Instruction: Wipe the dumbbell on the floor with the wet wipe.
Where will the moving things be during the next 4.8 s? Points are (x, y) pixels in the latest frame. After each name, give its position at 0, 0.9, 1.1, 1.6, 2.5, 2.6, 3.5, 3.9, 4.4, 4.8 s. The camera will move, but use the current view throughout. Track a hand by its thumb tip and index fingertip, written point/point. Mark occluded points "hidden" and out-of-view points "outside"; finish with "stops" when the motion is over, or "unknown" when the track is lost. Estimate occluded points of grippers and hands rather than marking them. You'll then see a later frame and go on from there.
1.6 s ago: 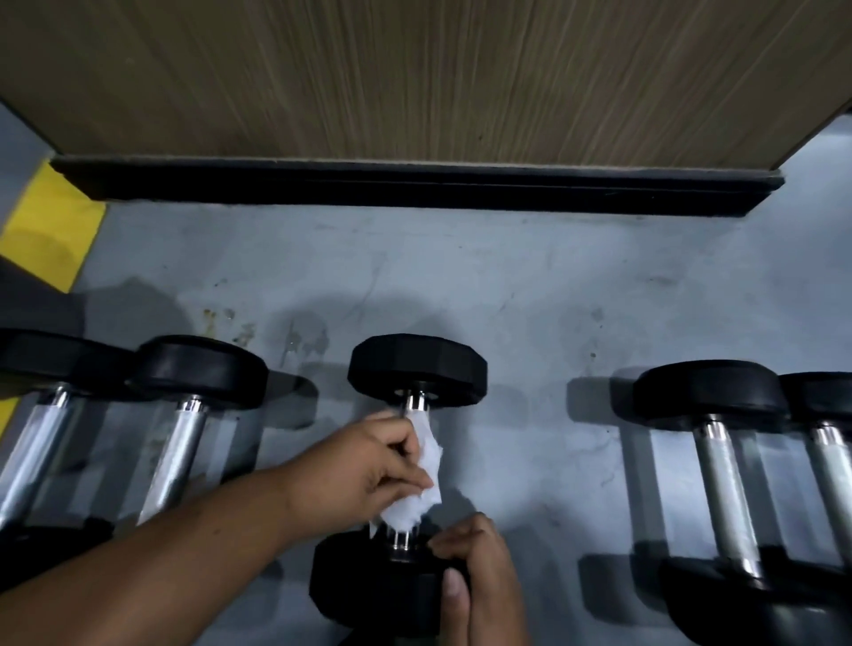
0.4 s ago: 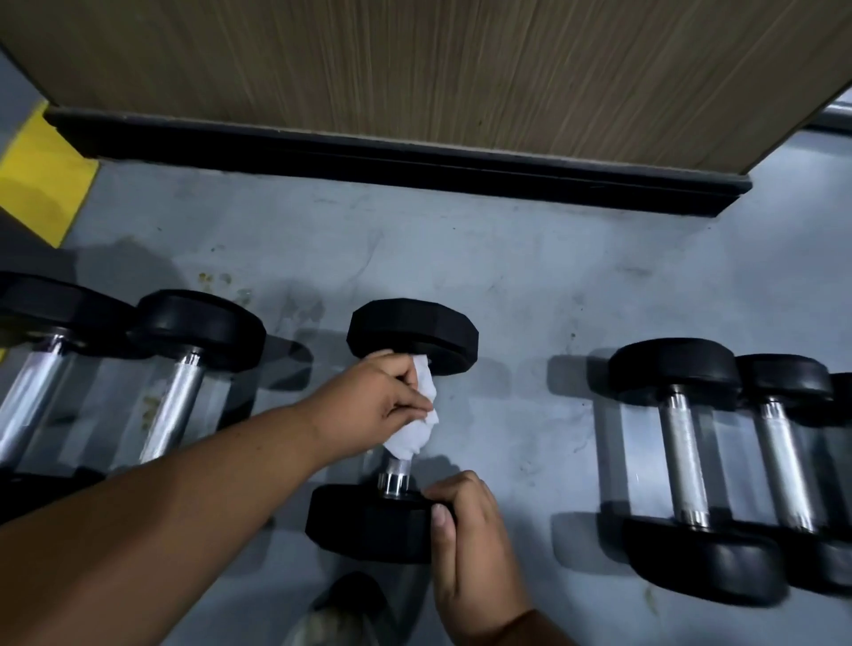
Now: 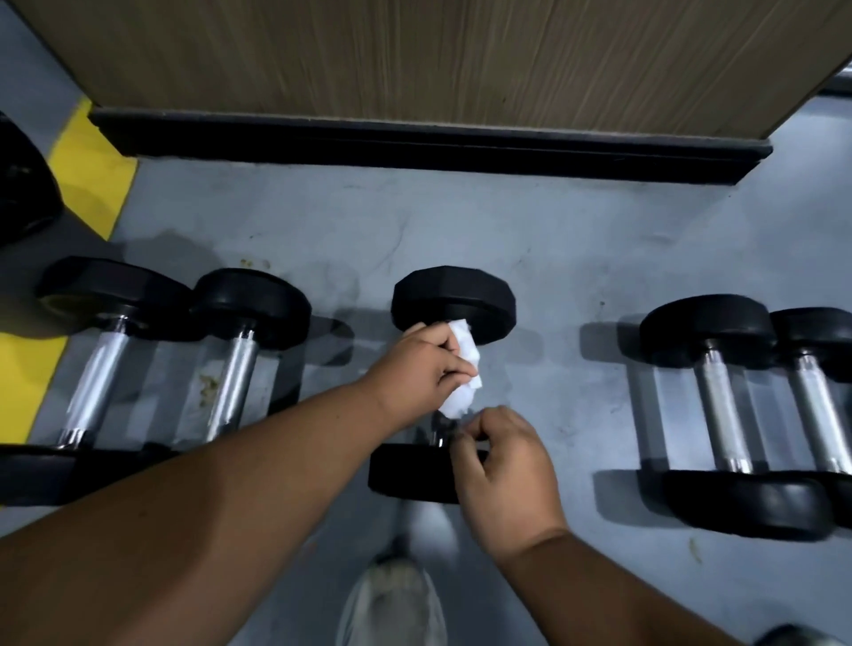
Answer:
white wet wipe: (463, 370) (458, 378) (462, 378) (463, 405) (467, 396) (466, 400) (464, 381) (460, 380) (460, 392) (469, 403)
left hand: (468, 376)/(474, 375) (452, 408)/(455, 404) (463, 409)/(457, 407) (470, 416)/(461, 416) (467, 422)/(465, 424) (465, 428)/(462, 429) (474, 391)/(462, 394) (477, 370)/(463, 371) (473, 383)/(462, 384) (475, 414)/(457, 416)
right hand: (469, 430)/(465, 452) (460, 426)/(460, 453) (456, 419)/(455, 441) (436, 459)/(446, 449) (443, 458)/(446, 447) stops

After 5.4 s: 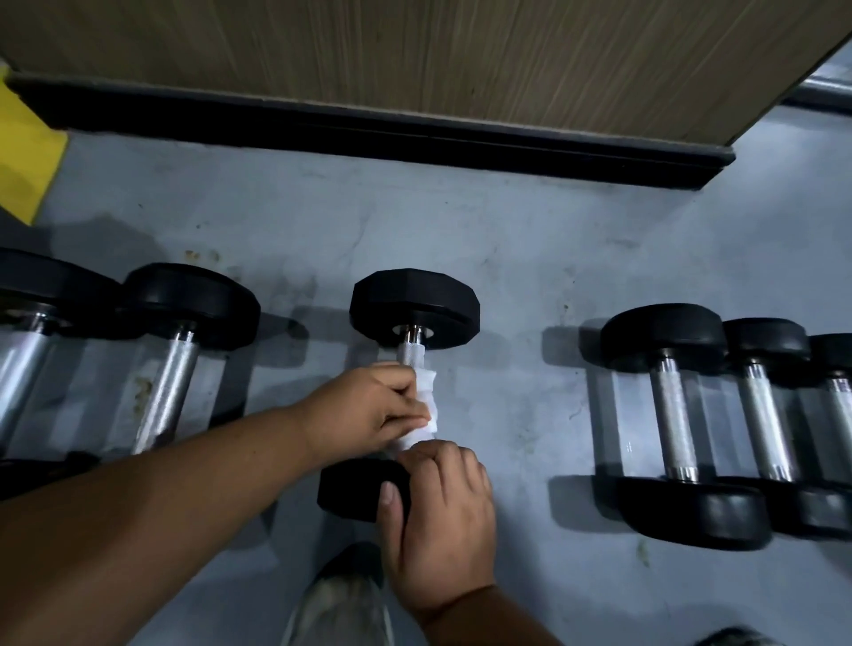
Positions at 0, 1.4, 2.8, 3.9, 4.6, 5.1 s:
white wet wipe: (422, 410) (406, 375) (392, 410) (389, 406) (392, 388) (399, 403)
left hand: (429, 411)/(426, 410) (384, 432)/(398, 403) (339, 435)/(359, 429) (351, 435)/(369, 447) (355, 435)/(372, 454) (376, 425)/(375, 474)
right hand: (391, 478)/(399, 459) (419, 419)/(399, 408) (403, 439)/(390, 431) (401, 434)/(383, 428) (393, 387)/(389, 380) (393, 392)/(384, 389)

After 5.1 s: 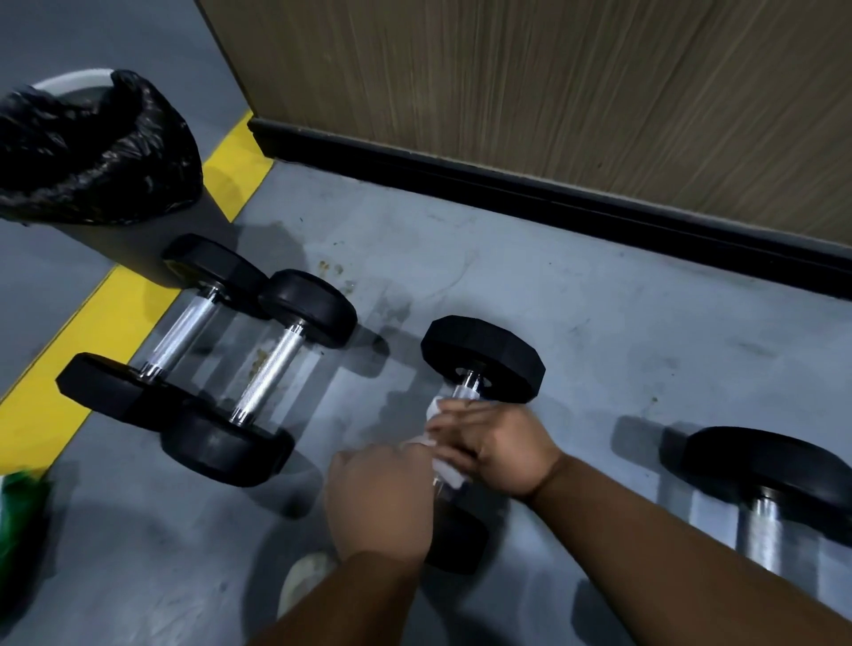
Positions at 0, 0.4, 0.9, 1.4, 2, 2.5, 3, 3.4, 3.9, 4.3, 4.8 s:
white wet wipe: (441, 440) (436, 426) (435, 428) (431, 433) (430, 440) (439, 407) (443, 423) (442, 422) (452, 415) (463, 394) (460, 400)
right hand: (436, 427)/(433, 422) (433, 465)/(426, 448) (430, 471)/(419, 458) (423, 467)/(415, 464) (439, 436)/(437, 425) (457, 436)/(446, 432) (442, 467)/(430, 454) (459, 462)/(433, 451) (450, 461)/(423, 453) (439, 441)/(426, 432) (434, 451)/(422, 443)

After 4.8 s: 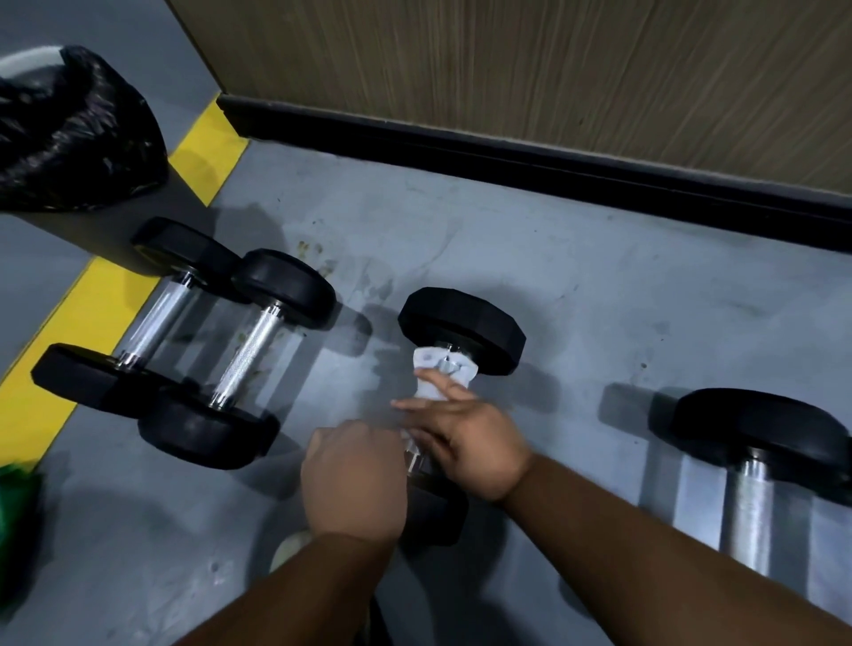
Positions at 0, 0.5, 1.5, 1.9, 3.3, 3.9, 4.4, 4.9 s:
white wet wipe: (439, 373) (429, 397) (410, 371) (411, 368) (394, 409) (401, 420) stops
right hand: (414, 425)/(402, 419) (448, 393)/(474, 381) (413, 402)/(405, 395) (421, 407)/(404, 389) (409, 429)/(394, 421) (421, 437)/(398, 422) (405, 432)/(402, 427) (406, 415)/(398, 410)

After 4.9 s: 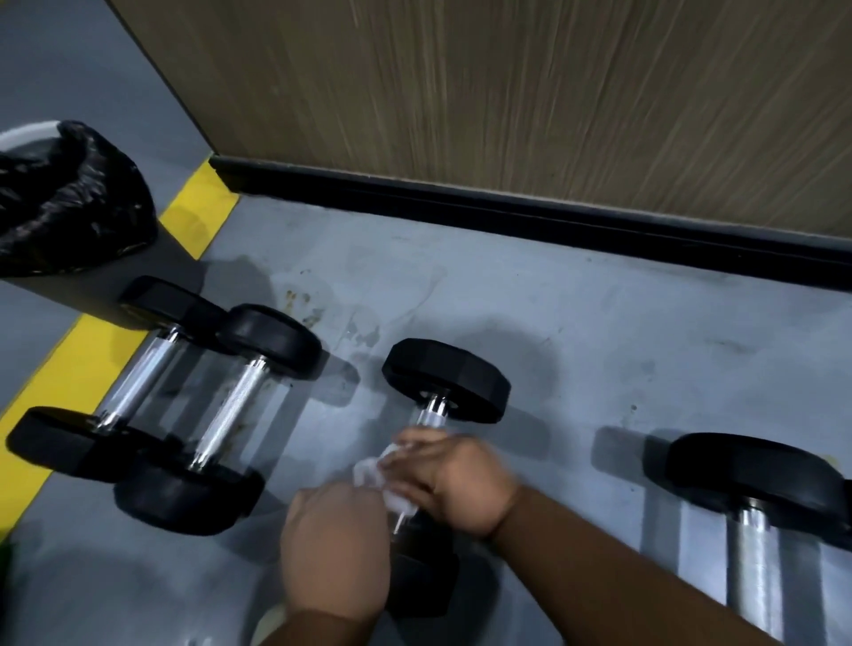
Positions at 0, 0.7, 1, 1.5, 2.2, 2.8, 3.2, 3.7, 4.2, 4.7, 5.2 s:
white wet wipe: (383, 477) (390, 454) (393, 440) (386, 453) (419, 477) (440, 449) (425, 479) (414, 487) (432, 468) stops
black faceted dumbbell with chrome handle: (417, 468) (411, 471) (406, 473) (410, 473) (454, 482) (450, 486) stops
left hand: (365, 492)/(355, 536) (359, 492)/(350, 537) (358, 493)/(346, 540) (365, 491)/(347, 547) (461, 552)/(441, 579) (457, 553)/(442, 578) (454, 556)/(441, 580) (457, 555)/(443, 579) (454, 557)/(440, 581) (454, 561)/(442, 580) (475, 578)/(448, 582)
right hand: (388, 474)/(381, 468) (398, 480)/(391, 473) (407, 447)/(398, 441) (397, 457)/(390, 451) (439, 501)/(430, 491) (460, 489)/(433, 467) (463, 489)/(440, 465) (430, 494)/(424, 480) (443, 444)/(435, 435) (436, 462)/(430, 453) (435, 454)/(430, 449)

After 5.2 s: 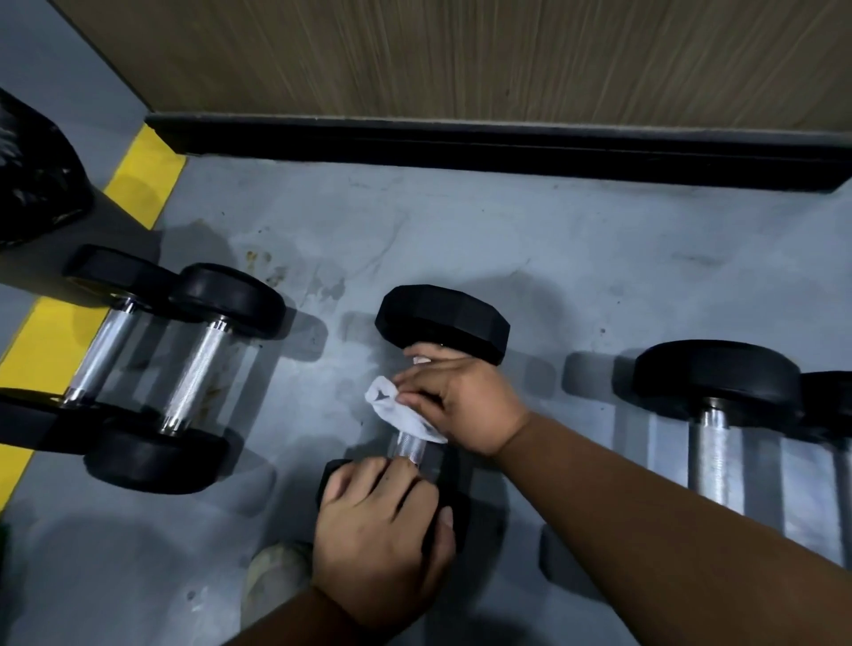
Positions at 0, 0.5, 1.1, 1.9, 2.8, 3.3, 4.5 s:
white wet wipe: (398, 409) (400, 406) (400, 409) (391, 425) (395, 388) (400, 397) (392, 429)
left hand: (444, 498)/(420, 504) (445, 501)/(424, 501) (434, 531)/(429, 485) (442, 545)/(430, 478) (439, 544)/(428, 476) (440, 548)/(429, 479) (450, 550)/(439, 480)
right hand: (403, 391)/(400, 388) (405, 396)/(402, 391) (408, 409)/(402, 400) (397, 397)/(395, 394) (406, 395)/(396, 383) (403, 427)/(397, 422) (405, 415)/(395, 411)

